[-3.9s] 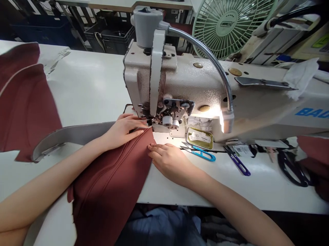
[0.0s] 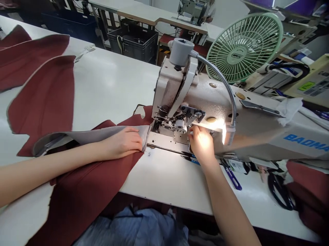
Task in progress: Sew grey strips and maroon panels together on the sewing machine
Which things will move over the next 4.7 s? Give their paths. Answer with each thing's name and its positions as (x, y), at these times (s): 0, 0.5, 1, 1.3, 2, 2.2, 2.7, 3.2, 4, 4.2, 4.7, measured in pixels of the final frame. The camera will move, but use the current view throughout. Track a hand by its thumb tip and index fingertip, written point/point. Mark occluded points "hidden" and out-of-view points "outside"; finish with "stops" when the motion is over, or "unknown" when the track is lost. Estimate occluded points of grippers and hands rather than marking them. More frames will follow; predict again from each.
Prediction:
maroon panel assembly with grey-backed strip: (87, 174) (100, 172) (99, 171) (100, 172) (100, 172) (100, 170) (101, 169) (100, 169) (100, 171) (99, 171) (105, 168)
small white fabric label: hidden (157, 138) (156, 139) (158, 139) (156, 142) (156, 142) (152, 143) (152, 144) (151, 143) (151, 141) (152, 131)
left hand: (139, 147)/(141, 151) (141, 152)/(151, 146) (141, 151)/(154, 141) (142, 153)/(156, 143) (142, 152)/(154, 147) (139, 150)/(154, 143) (138, 149)/(150, 142) (139, 149)/(150, 142) (139, 152)/(148, 148) (139, 151)/(151, 144) (143, 142)/(153, 133)
right hand: (192, 134)/(191, 131) (160, 141)/(157, 141) (156, 144)/(158, 147) (159, 142)/(161, 143) (160, 141)/(159, 139) (160, 142)/(158, 140) (154, 145)/(151, 141) (152, 148)/(152, 145) (161, 151)/(150, 147) (159, 151)/(149, 147) (158, 143)/(151, 138)

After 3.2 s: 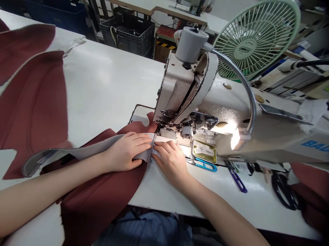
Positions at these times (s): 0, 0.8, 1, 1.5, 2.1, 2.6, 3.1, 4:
maroon panel assembly with grey-backed strip: (98, 181) (97, 183) (97, 184) (103, 179) (106, 175) (101, 185) (95, 175) (101, 164)
small white fabric label: (154, 148) (152, 148) (152, 146) (153, 135) (156, 135) (157, 136) (157, 132) hidden
left hand: (140, 155)/(151, 147) (140, 158)/(149, 154) (139, 157)/(152, 149) (143, 146)/(154, 136) (149, 140)/(158, 132) (148, 163)/(155, 143) (145, 149)/(157, 136) (146, 141)/(154, 135)
right hand: (153, 153)/(153, 149) (164, 157)/(152, 153) (161, 157)/(150, 153) (160, 147)/(153, 142) (164, 143)/(157, 135) (163, 145)/(157, 141) (163, 143)/(158, 135) (163, 142)/(157, 133)

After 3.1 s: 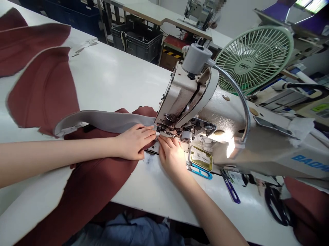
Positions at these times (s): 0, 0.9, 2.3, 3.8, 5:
maroon panel assembly with grey-backed strip: (93, 171) (99, 160) (51, 123) (92, 135) (87, 124)
left hand: (144, 149)/(156, 138) (146, 142)/(153, 137) (24, 178)/(37, 184) unknown

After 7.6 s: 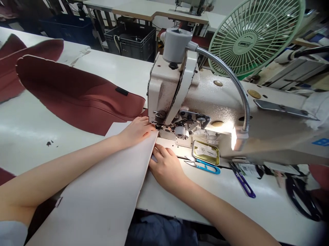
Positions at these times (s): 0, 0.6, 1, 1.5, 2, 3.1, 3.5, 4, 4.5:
maroon panel assembly with grey-backed strip: (85, 99) (85, 101) (82, 101) (83, 99) (80, 94) (99, 99) (99, 99) (75, 92) (78, 91)
wide grey-backed maroon panel: (100, 188) (103, 186) (105, 184) (113, 175) (122, 166) (126, 151) (124, 152) (126, 147) (125, 147)
small white printed tag: hidden hidden hidden hidden hidden (256, 177) (253, 174) (156, 143) (154, 143)
left hand: (148, 129)/(154, 132) (148, 138)/(156, 138) (147, 139)/(157, 137) (146, 140)/(157, 142) (139, 158)/(151, 157) (144, 147)/(154, 146) (145, 149)/(154, 147) (143, 145)/(155, 138) (143, 145)/(156, 141)
right hand: (151, 162)/(150, 161) (148, 168)/(147, 166) (149, 168)/(148, 168) (152, 166)/(150, 163) (144, 191)/(145, 193) (218, 172)/(212, 166) (255, 179)/(249, 177) (164, 150)/(161, 151) (156, 160)/(150, 153)

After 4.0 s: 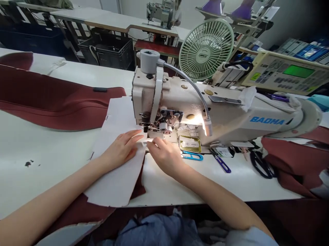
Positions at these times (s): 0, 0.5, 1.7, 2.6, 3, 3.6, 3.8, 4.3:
maroon panel assembly with grey-backed strip: (59, 104) (62, 103) (64, 102) (66, 110) (69, 104) (67, 96) stops
wide grey-backed maroon panel: (117, 150) (117, 150) (119, 149) (121, 146) (124, 135) (122, 120) (122, 114) (123, 103)
small white printed tag: (145, 140) (144, 141) (144, 136) (140, 130) hidden hidden hidden hidden
left hand: (134, 147)/(144, 137) (134, 146)/(145, 141) (133, 145)/(146, 137) (128, 183)/(143, 166) (136, 166)/(145, 157) (137, 149)/(146, 146) (138, 145)/(145, 145) (140, 136)/(144, 137)
right hand: (153, 146)/(151, 148) (148, 157)/(141, 152) (148, 153)/(142, 144) (142, 182)/(143, 184) (145, 172)/(142, 172) (147, 158)/(144, 155) (148, 154)/(144, 151) (147, 149)/(143, 140)

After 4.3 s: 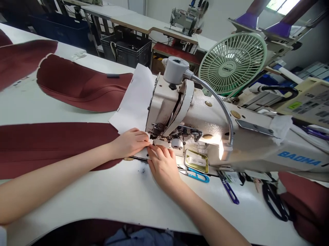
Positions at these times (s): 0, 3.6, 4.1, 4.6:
maroon panel assembly with grey-backed strip: (82, 92) hidden hidden (44, 171)
wide grey-backed maroon panel: (135, 106) hidden hidden (100, 121)
right hand: (151, 158)/(148, 149) (212, 168)/(205, 172) (205, 165)/(203, 172) (206, 170)/(201, 162)

